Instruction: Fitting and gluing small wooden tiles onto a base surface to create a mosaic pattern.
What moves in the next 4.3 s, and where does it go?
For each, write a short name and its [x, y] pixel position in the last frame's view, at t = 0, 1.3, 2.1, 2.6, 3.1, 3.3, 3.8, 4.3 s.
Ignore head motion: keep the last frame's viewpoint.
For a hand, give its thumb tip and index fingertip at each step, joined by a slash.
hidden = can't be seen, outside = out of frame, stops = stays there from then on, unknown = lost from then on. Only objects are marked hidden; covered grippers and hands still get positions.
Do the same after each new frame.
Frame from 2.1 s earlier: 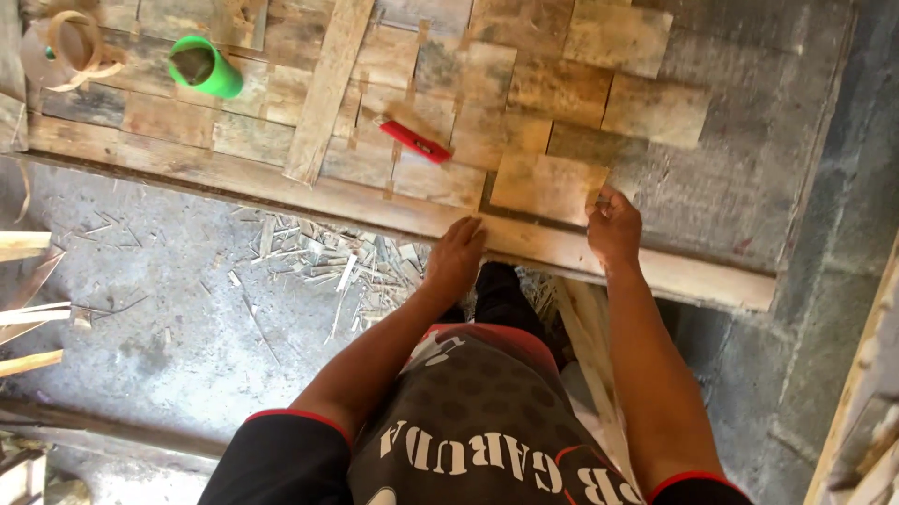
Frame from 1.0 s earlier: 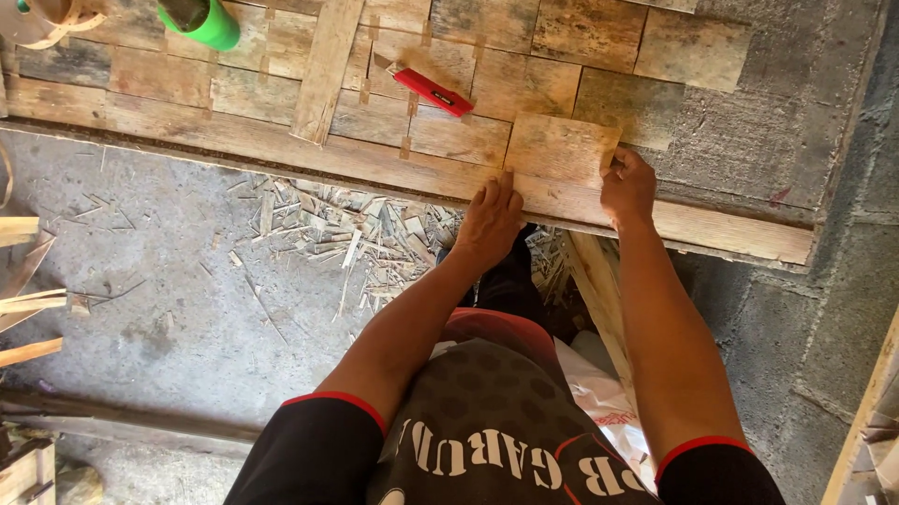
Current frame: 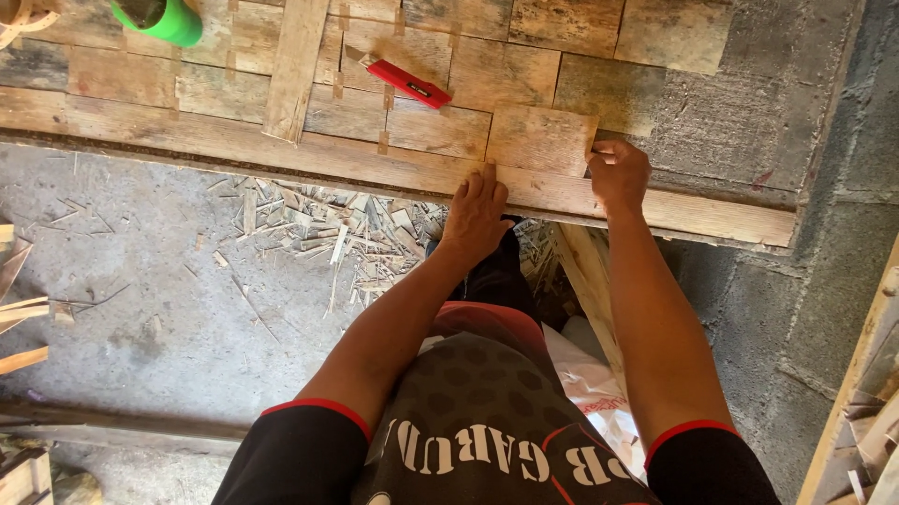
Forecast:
light rectangular wooden tile: [539, 142] [540, 140] [522, 138] stops
red utility knife: [405, 81] [406, 70] [530, 114] stops
left hand: [512, 226]/[496, 182] [510, 215]/[495, 168] [519, 213]/[495, 164] stops
right hand: [589, 154]/[595, 148] [422, 98]/[432, 81] [561, 126]/[541, 112] stops

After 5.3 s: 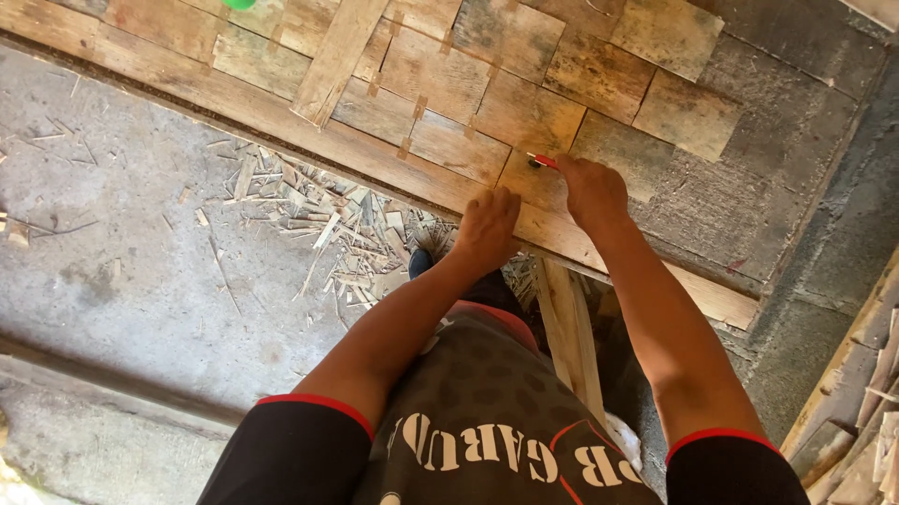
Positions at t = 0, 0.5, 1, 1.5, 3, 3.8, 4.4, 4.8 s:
light rectangular wooden tile: [541, 184] [570, 181] [560, 102] [501, 14] stops
red utility knife: [546, 163] [577, 160] [571, 117] [543, 104] [542, 93] [543, 92] [545, 90] [546, 84]
long wooden straightedge slat: [355, 24] [355, 24] [355, 24] [355, 24] outside outside outside outside
left hand: [521, 251]/[511, 199] [541, 192]/[532, 181] [506, 116]/[504, 112] [471, 77]/[468, 58] [475, 168]/[458, 129] [480, 184]/[481, 152] [487, 184]/[482, 154] [489, 184]/[484, 152]
right hand: [575, 184]/[561, 164] [590, 187]/[587, 165] [569, 143]/[579, 96] [536, 130]/[554, 85] [535, 115]/[555, 76] [539, 111]/[555, 77] [537, 111]/[556, 77] [521, 125]/[552, 80]

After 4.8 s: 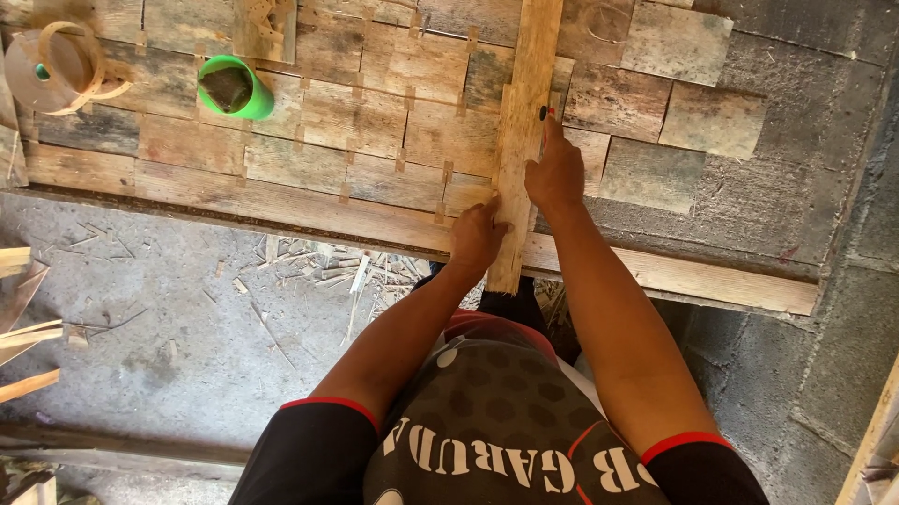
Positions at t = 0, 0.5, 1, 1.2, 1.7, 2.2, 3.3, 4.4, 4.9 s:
light rectangular wooden tile: [503, 137] [501, 133] [502, 134] [501, 135] [499, 137] [546, 140] stops
red utility knife: [546, 121] [543, 119] [544, 117] [543, 118] [542, 117] [543, 120] [550, 127] [552, 144] [546, 159]
left hand: [509, 226]/[498, 195] [509, 227]/[498, 195] [507, 226]/[499, 198] [508, 225]/[499, 197] [507, 225]/[496, 192] [506, 212]/[496, 205] [515, 192]/[527, 132] [520, 168]/[524, 140] [518, 172]/[522, 140]
right hand: [530, 165]/[551, 115] [529, 168]/[549, 115] [524, 168]/[547, 115] [523, 169]/[547, 117] [523, 167]/[547, 116] [524, 168]/[546, 118] [554, 145]/[552, 114] [551, 170]/[553, 138] [546, 191]/[547, 161]

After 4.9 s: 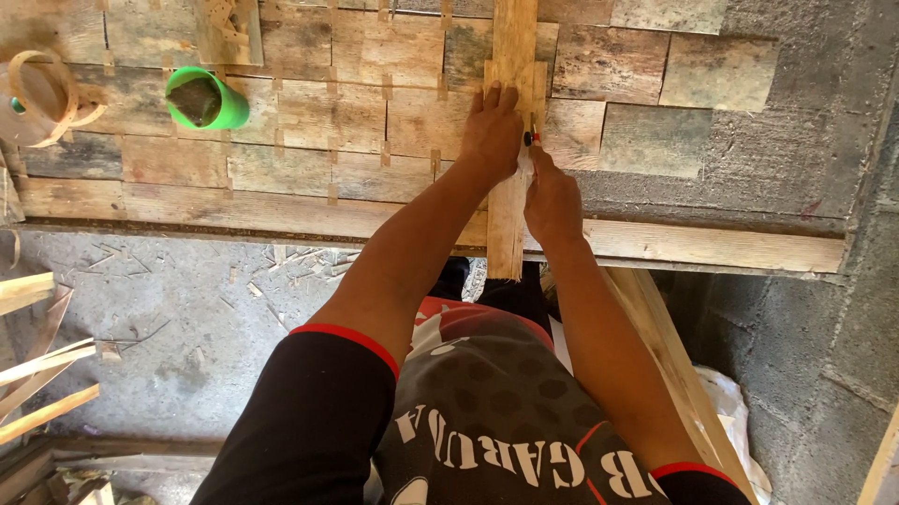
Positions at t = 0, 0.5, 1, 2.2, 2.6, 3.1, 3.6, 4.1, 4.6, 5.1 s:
red utility knife: [532, 142] [532, 170] [532, 194] [535, 101] [533, 114] [530, 184] [582, 191] [587, 172] [554, 215] [592, 98]
long wooden straightedge slat: [514, 77] [512, 74] [513, 73] [508, 65] [509, 63] [509, 63] [516, 64] [514, 66] [510, 104] [510, 104]
thin wood offcut strip: hidden hidden hidden hidden hidden hidden hidden [534, 162] [514, 226] [349, 265]
left hand: [507, 156]/[507, 123] [512, 164]/[508, 123] [510, 162]/[507, 125] [503, 157]/[508, 116] [501, 153]/[507, 116] [507, 158]/[507, 122] [514, 168]/[514, 117] [514, 168]/[513, 106] [505, 202]/[504, 186] [351, 273]/[343, 277]
right hand: [535, 176]/[533, 144] [533, 207]/[532, 176] [530, 229]/[532, 196] [538, 121]/[542, 80] [536, 135]/[537, 103] [536, 205]/[534, 175] [559, 222]/[552, 200] [539, 189]/[548, 190] [523, 236]/[526, 232] [554, 135]/[562, 125]

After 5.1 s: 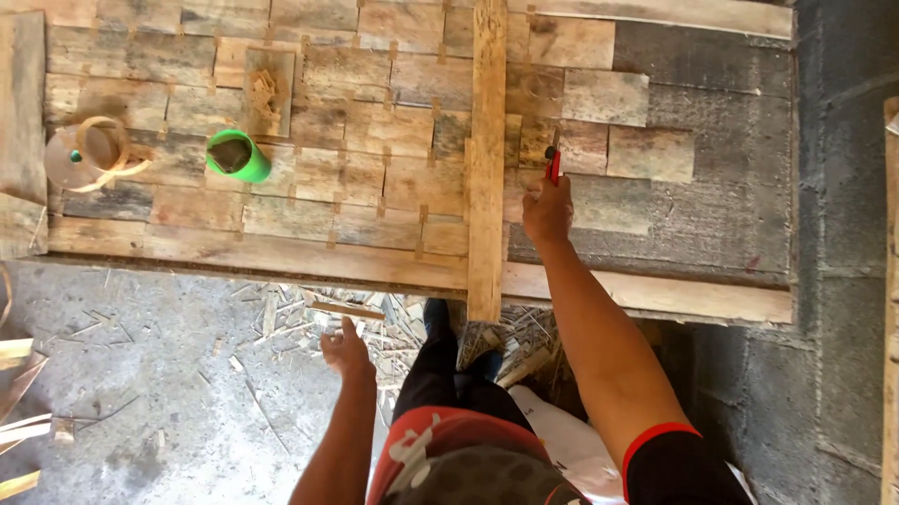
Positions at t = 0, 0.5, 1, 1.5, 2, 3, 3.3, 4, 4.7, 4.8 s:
light rectangular wooden tile: [468, 175] [468, 175] [468, 175] [468, 175] [468, 175] [330, 212] [335, 222] [421, 227] [577, 246] [576, 245]
red utility knife: [553, 166] [549, 163] [438, 287] [506, 245] [599, 286] [483, 190] [457, 175] [455, 183] stops
long wooden straightedge slat: [487, 151] [487, 151] [487, 151] [481, 157] [569, 145] [384, 102] [369, 100] [402, 122] stops
left hand: [348, 316]/[339, 323] [426, 321]/[419, 313] [382, 314]/[388, 309] [361, 329]/[331, 332] [480, 219]/[459, 205] [357, 237]/[353, 239] [359, 249]/[353, 251] [438, 243]/[431, 238] [508, 285]/[515, 264] [510, 286]/[515, 264]
right hand: [527, 193]/[533, 186] [520, 193]/[533, 185] [428, 322]/[422, 304] [462, 282]/[501, 248] [538, 308]/[584, 274] [454, 237]/[468, 191] [432, 222]/[446, 177] [482, 217]/[483, 211] [619, 245]/[620, 239] [618, 245]/[618, 239]

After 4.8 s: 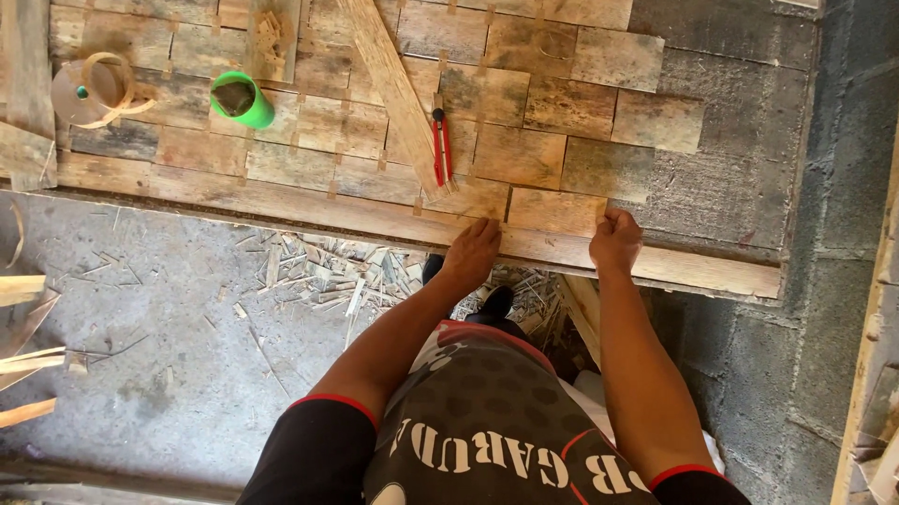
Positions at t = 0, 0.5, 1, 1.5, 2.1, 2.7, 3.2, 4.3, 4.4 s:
wooden tile with tape pieces: [272, 36] [272, 36] [272, 36] [272, 36] [272, 36] [272, 36] [296, 32] [311, 10] [332, 10]
left hand: [491, 253]/[497, 231] [493, 252]/[499, 231] [496, 250]/[509, 223] [495, 252]/[509, 224] [491, 253]/[505, 225] [397, 161]/[386, 147] [331, 77]/[279, 47] [328, 61]/[255, 2] [340, 60]/outside
right hand: [603, 218]/[604, 213] [600, 212]/[600, 208] [593, 213]/[599, 211] [588, 212]/[596, 213] [588, 216]/[594, 213] [587, 212]/[600, 202] [551, 205]/[564, 189] [541, 221]/[558, 208] [543, 222]/[560, 210]

